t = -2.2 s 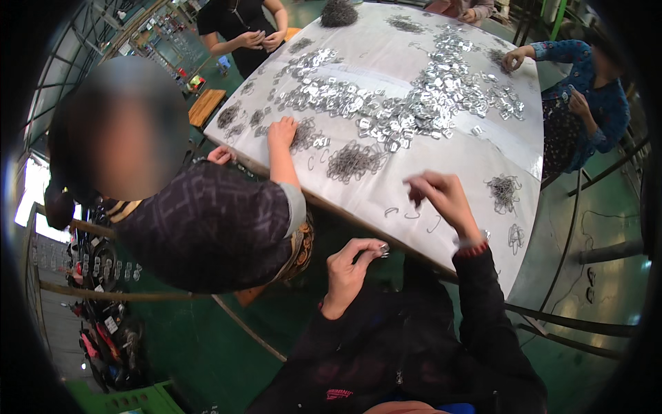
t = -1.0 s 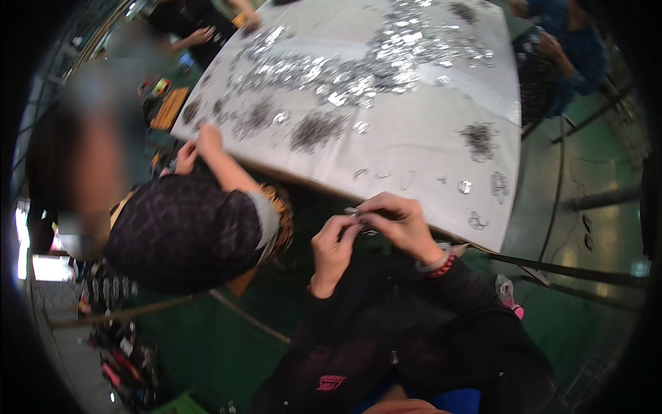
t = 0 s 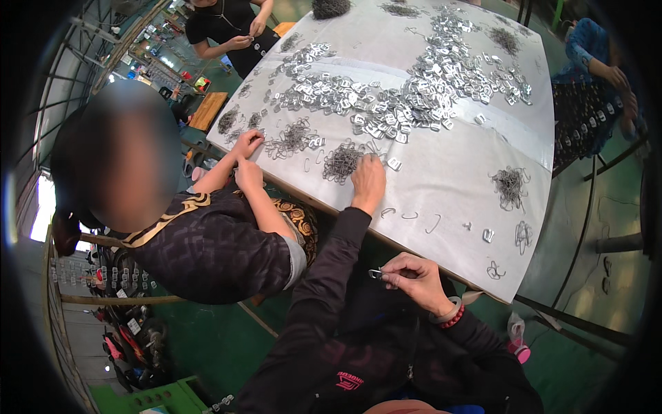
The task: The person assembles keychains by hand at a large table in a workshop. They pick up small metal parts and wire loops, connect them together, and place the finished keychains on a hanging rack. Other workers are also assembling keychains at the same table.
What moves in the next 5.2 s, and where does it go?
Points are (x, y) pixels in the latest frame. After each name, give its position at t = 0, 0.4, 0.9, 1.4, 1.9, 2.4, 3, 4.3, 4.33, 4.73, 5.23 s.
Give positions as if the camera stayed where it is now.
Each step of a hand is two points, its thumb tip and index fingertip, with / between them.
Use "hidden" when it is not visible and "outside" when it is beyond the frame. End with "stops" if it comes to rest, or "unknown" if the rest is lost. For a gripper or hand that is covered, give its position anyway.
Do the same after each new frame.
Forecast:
chain of metal buckles and wire loops: (375, 274) (375, 277) (390, 267) (381, 263) (374, 266) (386, 258) (372, 266) (391, 253) (393, 252) (371, 267) (369, 277)
silver metal buckle: (394, 164) (394, 164) (394, 164) (394, 164) (388, 210) (379, 242) hidden hidden hidden hidden hidden
thin wire loop: hidden (367, 195) (388, 263) hidden hidden hidden hidden hidden hidden hidden hidden
left hand: (380, 166)/(377, 165) (365, 203)/(364, 199) (386, 265)/(383, 261) (373, 263)/(369, 260) (367, 258)/(366, 258) (377, 253)/(377, 250) (377, 155)/(376, 152) (395, 262)/(393, 259) (392, 262)/(391, 259) (368, 259)/(368, 256) (372, 265)/(370, 258)
right hand: (386, 277)/(381, 271) (386, 278)/(382, 272) (394, 265)/(393, 259) (403, 173)/(399, 162) (394, 208)/(389, 200) (388, 246)/(385, 238) (382, 266)/(380, 259) (405, 254)/(404, 249) (401, 256)/(400, 252) (436, 149)/(431, 144) (414, 138)/(411, 132)

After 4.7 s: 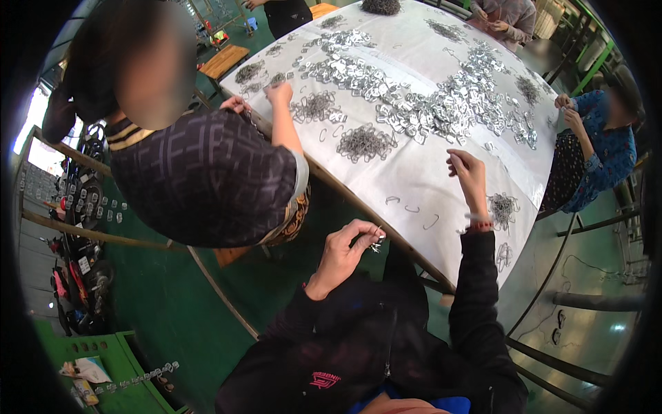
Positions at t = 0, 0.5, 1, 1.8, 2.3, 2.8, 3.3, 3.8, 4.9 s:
chain of metal buckles and wire loops: (376, 243) (369, 255) (390, 231) (382, 232) (387, 241) (386, 245) (384, 256) (386, 251) (390, 253)
left hand: (376, 235)/(376, 232) (375, 243)/(374, 236) (386, 240)/(384, 235) (370, 177)/(367, 179) (378, 158)/(379, 158) (365, 133)/(362, 131) (367, 128)/(365, 126) (375, 143)/(373, 141) (382, 205)/(380, 201)
right hand: (452, 156)/(448, 151) (429, 143)/(427, 138) (394, 230)/(395, 220) (390, 238)/(390, 233) (395, 248)/(395, 242) (394, 253)/(395, 247) stops

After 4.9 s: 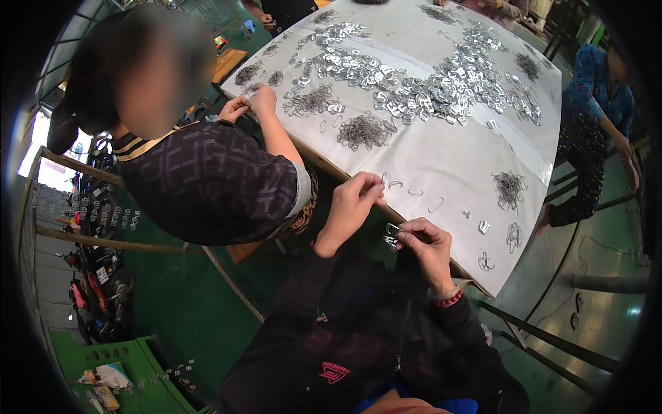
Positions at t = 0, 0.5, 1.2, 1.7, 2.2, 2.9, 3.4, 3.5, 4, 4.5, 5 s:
chain of metal buckles and wire loops: (392, 237) (397, 222) (379, 224) (390, 220) (382, 224) (392, 234) (384, 241) (384, 241) (382, 232) (388, 219) (377, 225)
thin wire loop: (384, 180) (399, 214) hidden hidden hidden hidden hidden hidden hidden hidden hidden
thin wire loop: hidden hidden hidden hidden hidden hidden (388, 143) (381, 153) (389, 209) (388, 214) hidden
left hand: (382, 190)/(380, 186) (397, 217)/(393, 212) (374, 223)/(371, 220) (387, 219)/(384, 214) (367, 184)/(367, 179) (385, 146)/(381, 131) (382, 155)/(383, 145) (378, 160)/(380, 157) (380, 217)/(378, 215) (385, 214)/(382, 209) (369, 226)/(365, 223)
right hand: (400, 236)/(400, 230) (401, 223)/(401, 215) (413, 124)/(410, 121) (400, 210)/(396, 201) (395, 225)/(392, 215) (411, 223)/(410, 214) (409, 233)/(407, 228) (403, 237)/(401, 229) (396, 228)/(396, 218) (400, 214)/(397, 207) (460, 116)/(464, 110)

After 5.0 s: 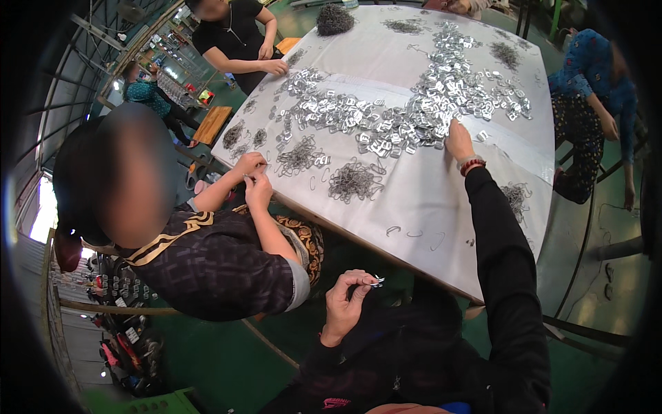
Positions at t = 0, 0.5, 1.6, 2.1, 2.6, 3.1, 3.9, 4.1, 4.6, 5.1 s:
chain of metal buckles and wire loops: (376, 282) (378, 282) (389, 278) (389, 287) (394, 271) (398, 266) (387, 285) (394, 276) (386, 268) (386, 271)
silver metal buckle: hidden hidden hidden hidden hidden hidden (415, 189) (398, 255) (389, 263) hidden
thin wire loop: hidden hidden hidden hidden (388, 244) (400, 258) hidden hidden hidden hidden
left hand: (370, 284)/(365, 281) (373, 277)/(371, 275) (385, 182)/(383, 180) (370, 183)/(370, 184) (385, 251)/(387, 249) (392, 266)/(391, 260) (386, 281)/(381, 280) (394, 276)/(388, 272) (379, 264)/(375, 258) (369, 188)/(367, 189)
right hand: (449, 133)/(452, 126) (406, 240)/(404, 236) (405, 261)/(407, 256) (411, 266)/(410, 263) (408, 262)/(406, 255) (410, 255)/(405, 249) (419, 187)/(420, 188) (405, 259)/(403, 252) (400, 268)/(397, 262) (395, 273)/(392, 266)

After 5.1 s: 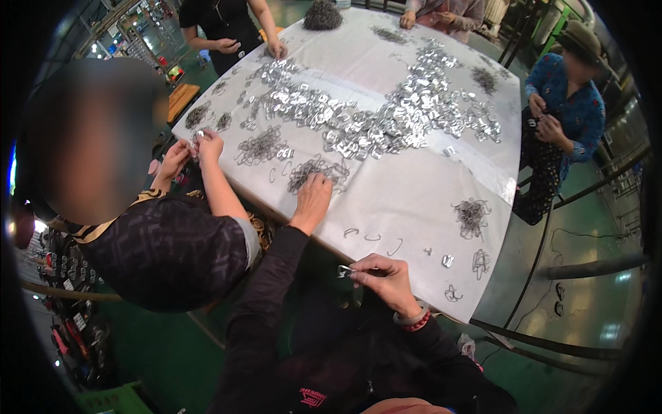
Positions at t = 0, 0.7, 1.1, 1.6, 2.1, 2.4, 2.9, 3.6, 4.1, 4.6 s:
chain of metal buckles and wire loops: (344, 272) (343, 284) (351, 272) (336, 276) (332, 275) (330, 284) (325, 296) (346, 265) stops
silver metal buckle: hidden hidden hidden (407, 140) (407, 186) (410, 188) (404, 189) (346, 248) (359, 265) (358, 259)
silver metal buckle: hidden hidden hidden hidden (398, 191) (391, 205) stops
thin wire loop: hidden (341, 243) (350, 269) hidden hidden hidden hidden hidden hidden hidden
left hand: (330, 188)/(327, 188) (333, 250)/(332, 246) (350, 276)/(343, 271) (333, 277)/(329, 273) (325, 278)/(321, 276) (323, 283)/(320, 281) (326, 288)/(324, 286) (347, 262)/(345, 257) (341, 192)/(337, 206) (347, 186)/(344, 178)
right hand: (353, 276)/(351, 268) (353, 277)/(354, 269) (351, 277)/(352, 270) (405, 138)/(404, 130) (411, 192)/(401, 178) (433, 173)/(434, 159) (406, 194)/(402, 181) (353, 249)/(352, 239) (365, 263)/(364, 260) (369, 260)/(369, 257)

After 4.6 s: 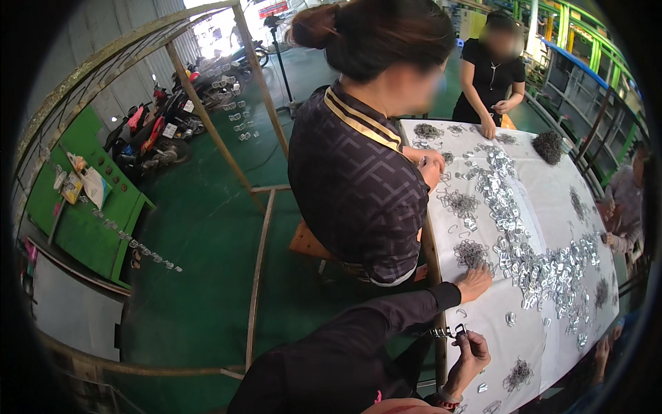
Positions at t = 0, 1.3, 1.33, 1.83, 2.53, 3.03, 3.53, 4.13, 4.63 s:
chain of metal buckles and wire loops: (445, 331) (479, 341) (479, 341) (475, 328) (446, 328) (449, 331) (457, 327) (447, 330) (453, 329)
silver metal buckle: hidden hidden hidden hidden (504, 318) (498, 321) (472, 318) (453, 332) (460, 326)
left hand: (477, 282)/(481, 276) (476, 337)/(475, 332) (477, 338)/(475, 333) (479, 331)/(478, 326) (453, 321)/(454, 318) (456, 327)/(457, 324) (456, 327)/(457, 322) (485, 274)/(484, 273) (484, 256)/(486, 253)
right hand: (461, 338)/(464, 336) (482, 340)/(484, 336) (482, 340)/(484, 336) (525, 321)/(532, 316) (501, 319)/(509, 312) (501, 322)/(503, 313) (472, 328)/(477, 321) (454, 338)/(457, 332) (462, 333)/(467, 326)

